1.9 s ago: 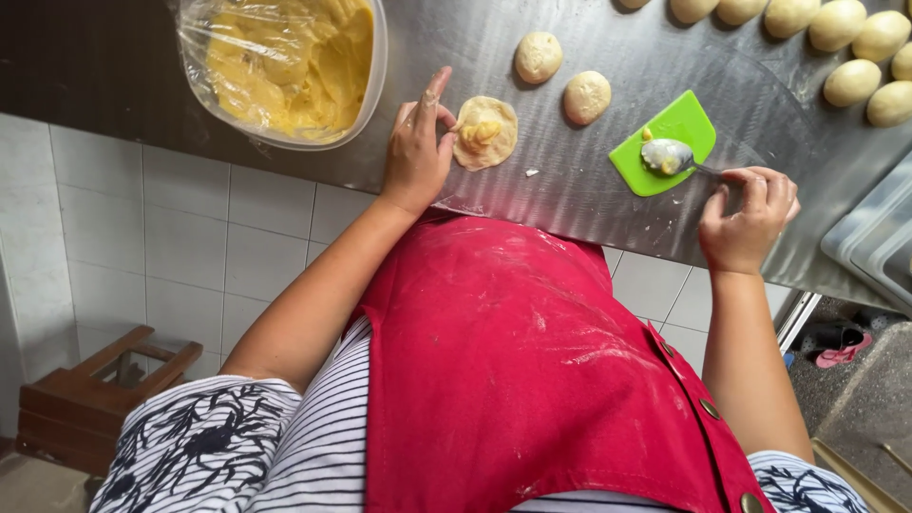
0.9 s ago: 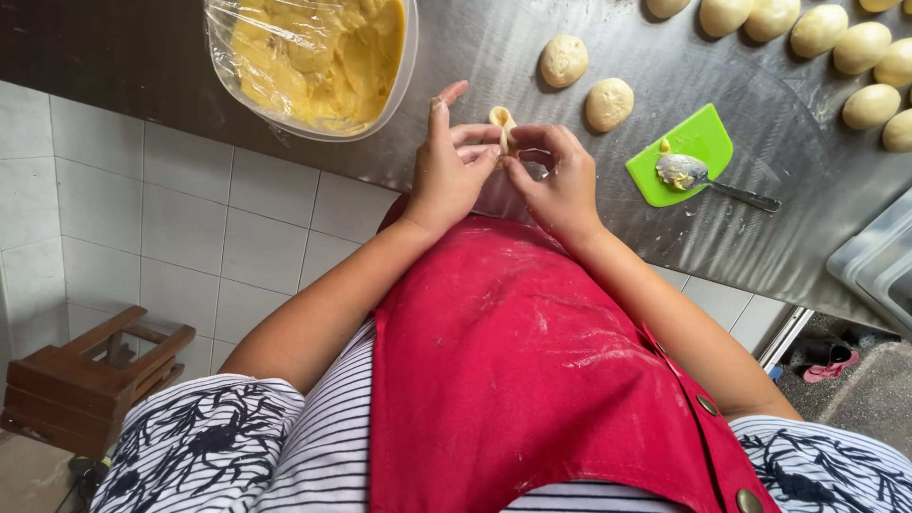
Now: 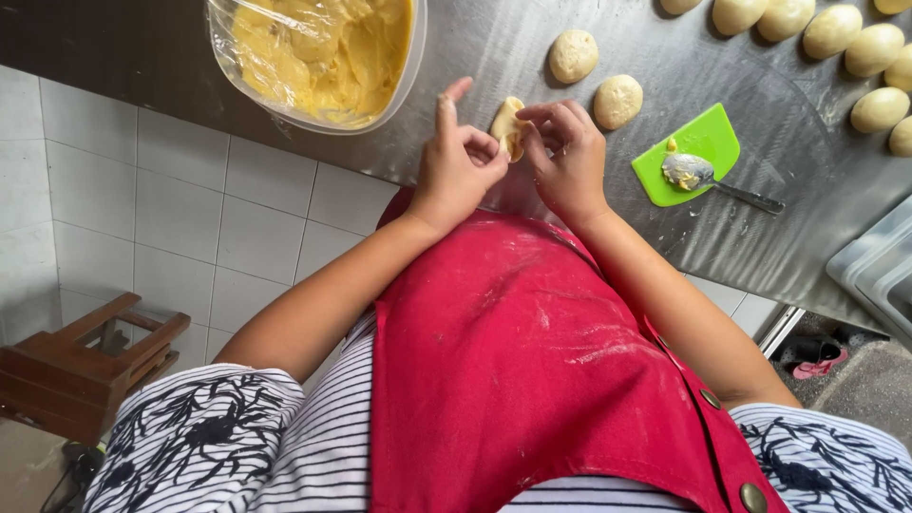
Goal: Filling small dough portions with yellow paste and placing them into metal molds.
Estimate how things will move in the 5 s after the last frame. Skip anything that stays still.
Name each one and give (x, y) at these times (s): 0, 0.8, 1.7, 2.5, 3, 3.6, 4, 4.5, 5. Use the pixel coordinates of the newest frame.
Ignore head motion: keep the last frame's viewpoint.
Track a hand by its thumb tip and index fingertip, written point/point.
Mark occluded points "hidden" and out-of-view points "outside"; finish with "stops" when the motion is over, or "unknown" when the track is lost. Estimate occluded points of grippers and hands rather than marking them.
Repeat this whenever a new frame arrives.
small pale dough portion: (509, 130) (508, 125) (516, 134) (518, 131) (519, 133) (525, 131) (522, 135) (522, 133) (569, 167)
left hand: (505, 153)/(469, 77) (508, 135)/(502, 38) (517, 141)/(512, 74) (523, 141)/(528, 92) (509, 155)/(514, 93) (519, 137)/(524, 78) (518, 136)/(513, 95) (516, 136)/(507, 88) (548, 150)/(548, 107)
right hand: (529, 127)/(524, 116) (522, 141)/(518, 135) (529, 127)/(525, 95) (519, 154)/(528, 127) (540, 140)/(535, 124) (536, 145)/(530, 140) (529, 144)/(529, 133) (519, 148)/(524, 125) (586, 181)/(587, 166)

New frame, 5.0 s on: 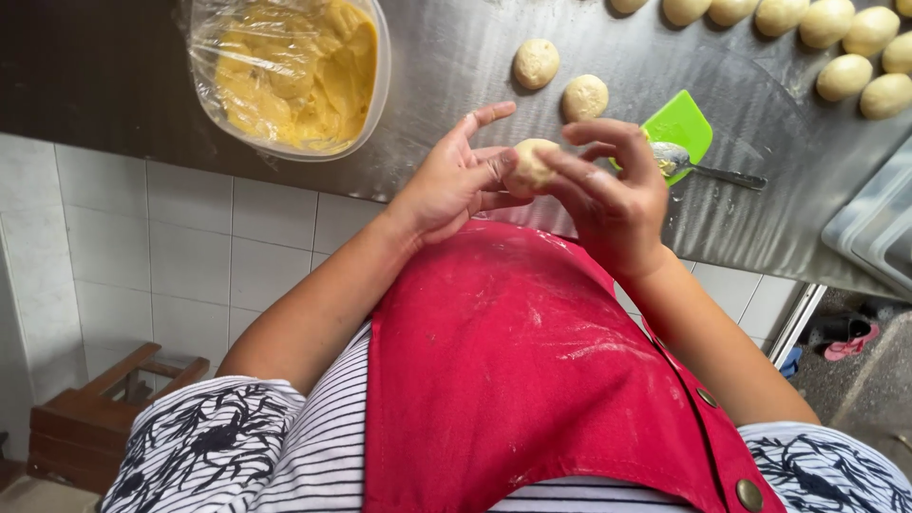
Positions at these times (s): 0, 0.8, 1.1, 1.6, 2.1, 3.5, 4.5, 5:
small pale dough portion: (532, 165) outside outside outside outside outside outside outside
left hand: (510, 151)/(511, 111) (723, 172)/(709, 116) (791, 174)/(775, 116) (805, 174)/(804, 113) (773, 166)/(768, 121) (768, 152)/(752, 116) (783, 163)/(800, 127) (774, 156)/(786, 124)
right hand: (545, 176)/(540, 162) (740, 203)/(779, 186) (802, 217)/(847, 200) (828, 197)/(857, 186) (802, 190)/(829, 173) (798, 192)/(849, 148) (814, 212)/(871, 187) (788, 205)/(833, 189)

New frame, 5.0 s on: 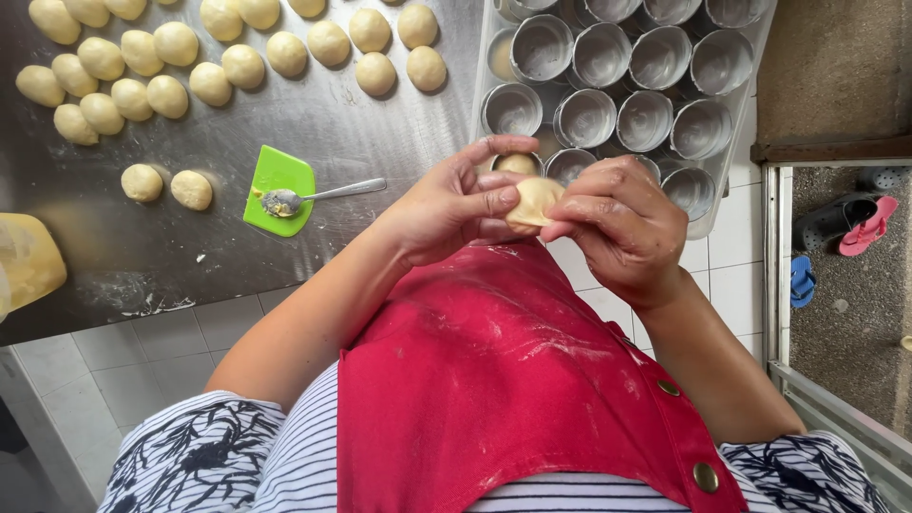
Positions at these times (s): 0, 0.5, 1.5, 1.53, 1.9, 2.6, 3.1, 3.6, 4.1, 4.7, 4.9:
small pale dough portion: (534, 204) (517, 124) (384, 201) (384, 201) (384, 201) hidden hidden hidden hidden hidden hidden
small pale dough portion: (141, 182) (141, 182) (141, 182) (141, 182) (227, 184) (295, 212) (289, 224) (293, 207) (313, 216) (319, 218) (327, 215)
left hand: (514, 190)/(535, 144) (515, 133)/(536, 61) (319, 146)/(300, 104) (283, 154)/(259, 114) (216, 185)/(144, 160) (299, 244)/(237, 215) (310, 258)/(256, 219) (316, 265)/(254, 230) (338, 286)/(301, 245) (351, 292)/(317, 246) (347, 281)/(308, 238)
right hand: (533, 234)/(558, 208) (578, 154)/(584, 138) (562, 165)/(544, 151) (560, 164)/(541, 152) (421, 208)/(391, 203) (329, 273)/(299, 226) (320, 278)/(289, 218) (316, 277)/(288, 225) (344, 291)/(322, 236) (342, 276)/(314, 223) (351, 264)/(326, 211)

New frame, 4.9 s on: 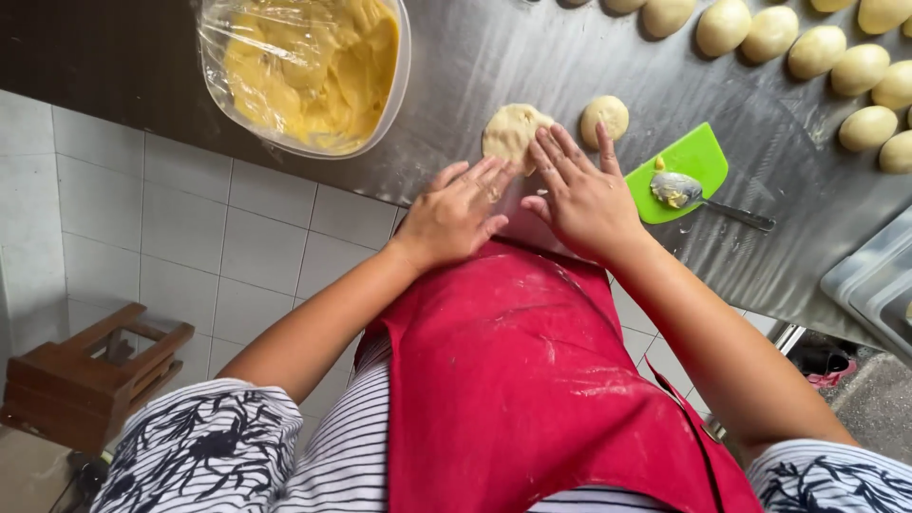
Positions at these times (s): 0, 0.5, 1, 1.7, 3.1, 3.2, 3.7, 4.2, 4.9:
small pale dough portion: (517, 138) (525, 130) (532, 117) (513, 137) stops
metal spoon: (704, 201) (704, 201) (704, 201) (704, 201) (367, 138) (321, 141) (312, 157) (318, 150) (328, 135)
left hand: (505, 215)/(508, 155) (510, 161)/(513, 90) (509, 184)/(516, 118) (493, 214)/(506, 158) (350, 200)/(206, 154) (344, 198)/(202, 151) (340, 195)/(197, 148) (348, 192)/(198, 148) (346, 190)/(193, 147)
right hand: (525, 202)/(537, 137) (514, 171)/(530, 105) (531, 206)/(541, 138) (546, 220)/(549, 170) (442, 118)/(418, 112) (394, 115)/(391, 117) (378, 156)/(384, 158) (384, 144)/(383, 144) (394, 119)/(387, 118)

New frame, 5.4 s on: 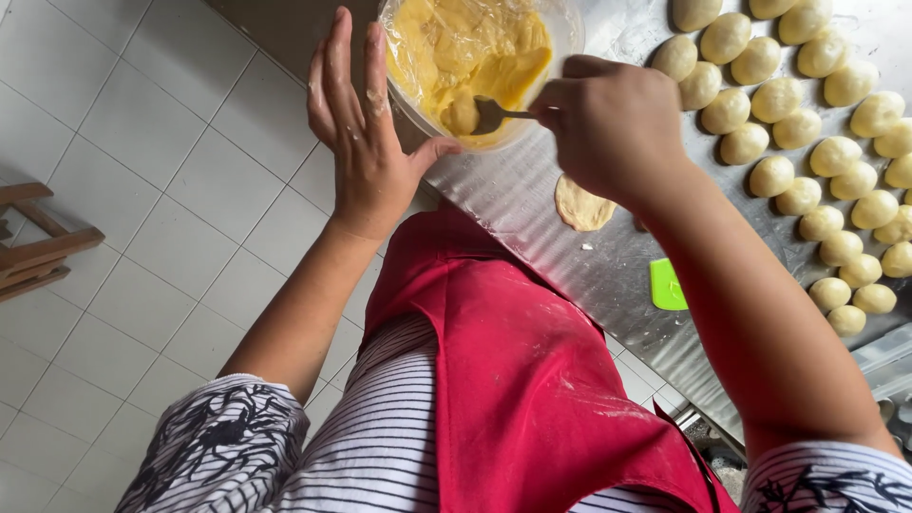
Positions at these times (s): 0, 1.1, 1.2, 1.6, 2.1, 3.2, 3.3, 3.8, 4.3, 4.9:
small pale dough portion: (583, 202) (583, 202) (583, 202) (583, 202) (583, 202) (711, 190) (730, 190) (751, 204) (781, 225) (808, 232)
metal spoon: (507, 114) (647, 219) (659, 216) (648, 229) (725, 268) (707, 284) stops
left hand: (460, 150)/(375, 45) (559, 235)/(607, 171) (561, 237)/(605, 171) (603, 271)/(642, 200) (568, 173)/(611, 101) (571, 174)/(555, 108) (581, 174)/(563, 109) (587, 180)/(614, 124) (617, 169)/(665, 128) (620, 189)/(666, 156)
right hand: (554, 115)/(546, 115) (668, 239)/(665, 236) (682, 237)/(679, 235) (681, 258)/(678, 247) (734, 293)/(741, 291) (629, 174)/(636, 175) (634, 176)/(640, 175) (617, 192)/(623, 187) (624, 195)/(646, 188) (615, 216)/(654, 199)

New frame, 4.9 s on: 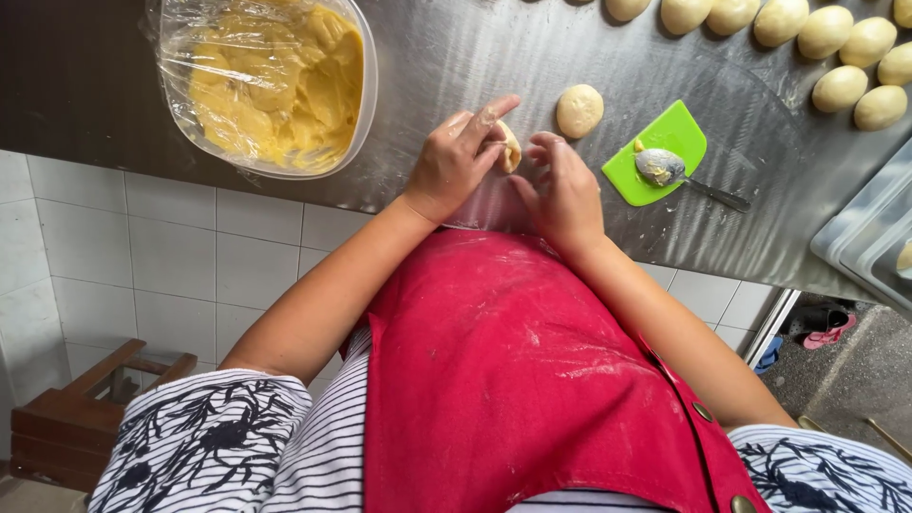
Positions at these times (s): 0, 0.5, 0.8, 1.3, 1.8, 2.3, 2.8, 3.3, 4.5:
left hand: (503, 143)/(514, 92) (520, 163)/(536, 108) (513, 157)/(524, 109) (517, 153)/(524, 108) (497, 163)/(509, 99) (513, 156)/(523, 103) (512, 168)/(518, 104) (494, 172)/(516, 118) (505, 173)/(507, 103)
right hand: (518, 169)/(539, 135) (519, 165)/(548, 133) (533, 161)/(549, 137) (515, 168)/(518, 148) (528, 154)/(523, 145) (514, 168)/(521, 137) (519, 180)/(540, 120) (527, 159)/(528, 153) (510, 173)/(515, 158)

